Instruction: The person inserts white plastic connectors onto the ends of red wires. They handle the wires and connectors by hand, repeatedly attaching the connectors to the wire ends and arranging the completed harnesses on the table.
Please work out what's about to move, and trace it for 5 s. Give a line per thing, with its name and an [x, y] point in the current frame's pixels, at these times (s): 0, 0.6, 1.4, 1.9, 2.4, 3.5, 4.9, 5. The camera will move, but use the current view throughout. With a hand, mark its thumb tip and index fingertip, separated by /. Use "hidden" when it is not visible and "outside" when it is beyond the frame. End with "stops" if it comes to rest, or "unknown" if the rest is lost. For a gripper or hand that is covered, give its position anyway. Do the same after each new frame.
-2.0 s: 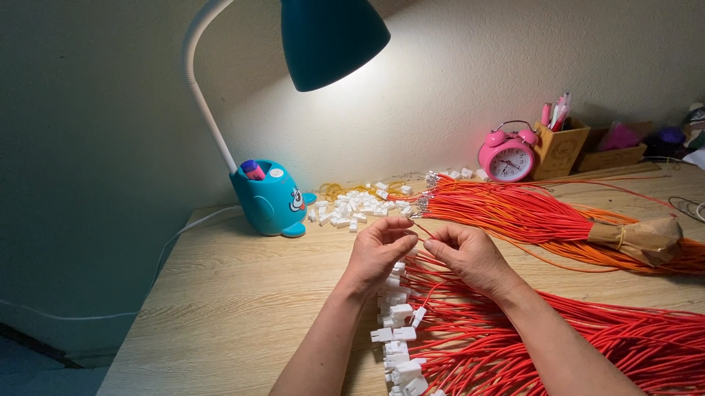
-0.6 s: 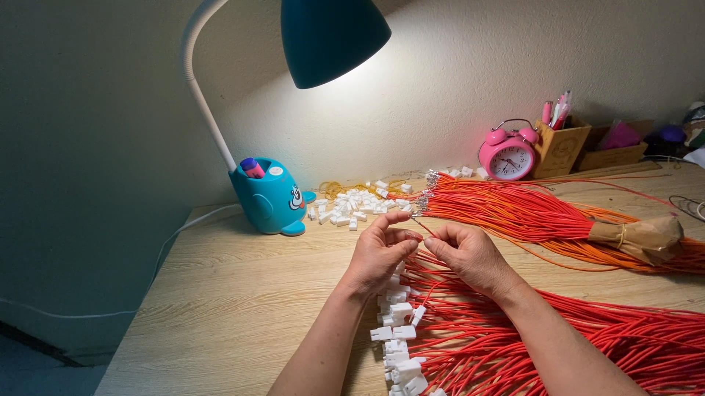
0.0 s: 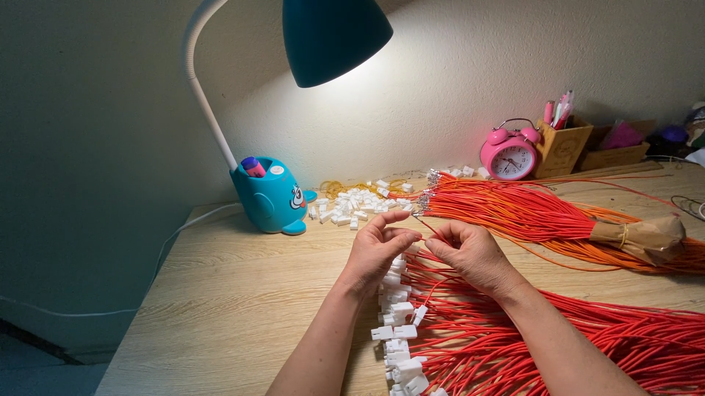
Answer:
white plastic connector: hidden hidden [387, 220] [391, 221] [400, 226] [411, 233] [411, 240] [411, 240]
left hand: [419, 238]/[410, 213] [350, 224]/[355, 214] [391, 232]/[391, 203] [399, 226]/[387, 209] [397, 225]/[397, 211] [415, 234]/[412, 218] [413, 227]/[411, 214] [413, 228]/[412, 218]
right hand: [428, 245]/[430, 245] [425, 244]/[428, 245] [426, 240]/[427, 246] [425, 239]/[428, 248] [428, 239]/[432, 248] [429, 244]/[431, 245] [418, 239]/[414, 245] [418, 241]/[415, 247]

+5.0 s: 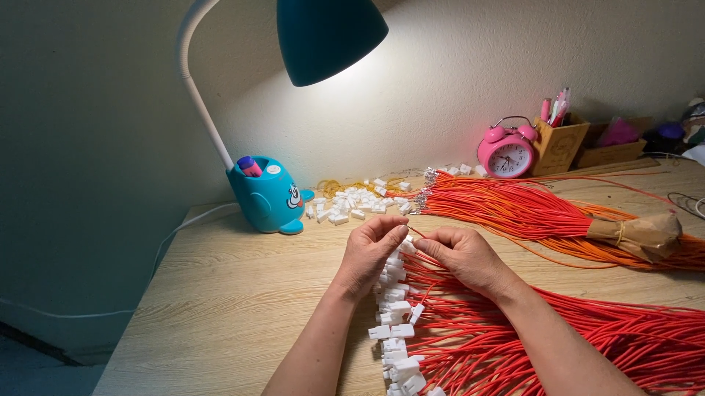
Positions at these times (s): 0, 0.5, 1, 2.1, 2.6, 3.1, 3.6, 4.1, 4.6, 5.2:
white plastic connector: hidden hidden hidden hidden [395, 210] [390, 225] [391, 225] [396, 227] [400, 225] [405, 227]
red wire: [420, 233] [417, 235] [417, 234] [430, 218] [418, 228] stops
left hand: [410, 226]/[409, 217] [409, 232]/[410, 223] [407, 229]/[406, 226] [412, 201]/[419, 198] [393, 201]/[395, 197] [381, 219]/[385, 215] [382, 218]/[385, 215] [388, 220]/[390, 217] [393, 218]/[392, 216] [398, 220]/[397, 216]
right hand: [416, 240]/[412, 246] [421, 240]/[420, 239] [423, 241]/[422, 240] [436, 222]/[436, 225] [426, 233]/[425, 235] [421, 239]/[421, 242] stops

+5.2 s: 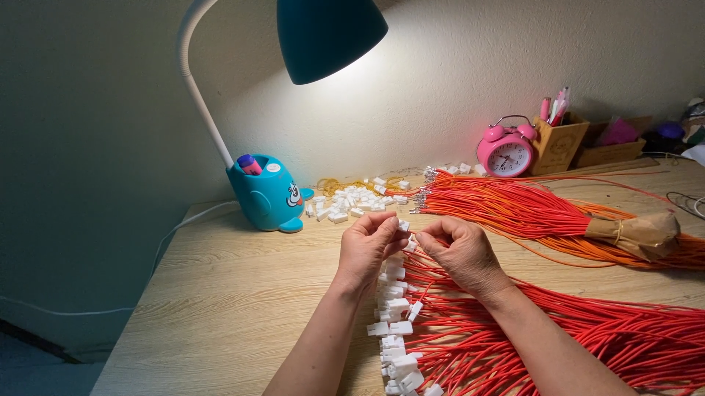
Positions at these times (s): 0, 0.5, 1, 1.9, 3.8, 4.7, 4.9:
red wire: [414, 232] [416, 233] [439, 253] [442, 257] hidden hidden hidden
left hand: [396, 219]/[396, 215] [401, 220]/[401, 216] [408, 243]/[402, 234] [404, 261]/[408, 237] outside outside outside
right hand: [421, 240]/[420, 237] [417, 236]/[418, 234] [444, 285]/[454, 254] outside/[581, 348] unknown

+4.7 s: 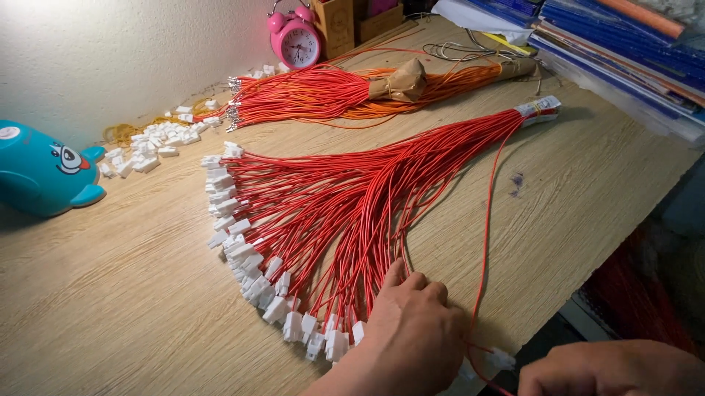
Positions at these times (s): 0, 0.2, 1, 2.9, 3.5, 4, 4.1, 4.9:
red wire with white connector: [486, 242] [454, 234] [401, 242] [433, 198] hidden hidden hidden [408, 254]
left hand: [456, 338]/[447, 337] [454, 318]/[457, 320] [417, 375]/[392, 349] [438, 181]/[412, 176] [474, 143]/[466, 142] [478, 142]/[471, 142] [483, 149]/[475, 141] [335, 237]/[295, 242]

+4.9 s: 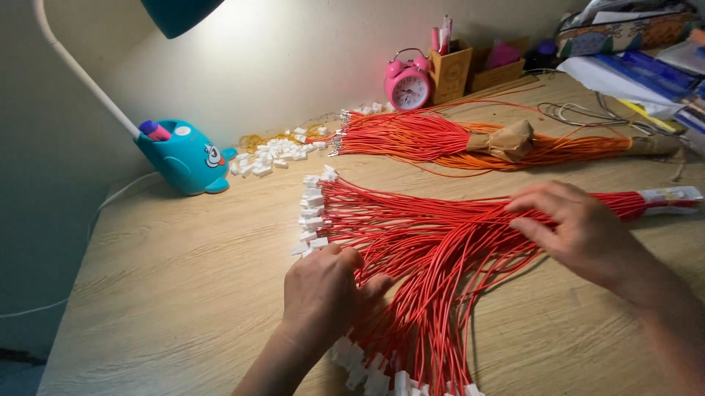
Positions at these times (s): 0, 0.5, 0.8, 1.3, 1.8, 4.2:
left hand: [392, 280]/[355, 273] [348, 254]/[346, 263] [324, 266]/[335, 253] [314, 282]/[315, 259] outside/[460, 380] [334, 312]/[350, 300]
right hand: [515, 228]/[510, 212] [489, 236]/[485, 208] [500, 229]/[494, 221] [482, 246]/[468, 215] [454, 312]/[427, 286] [388, 139]/[387, 130]

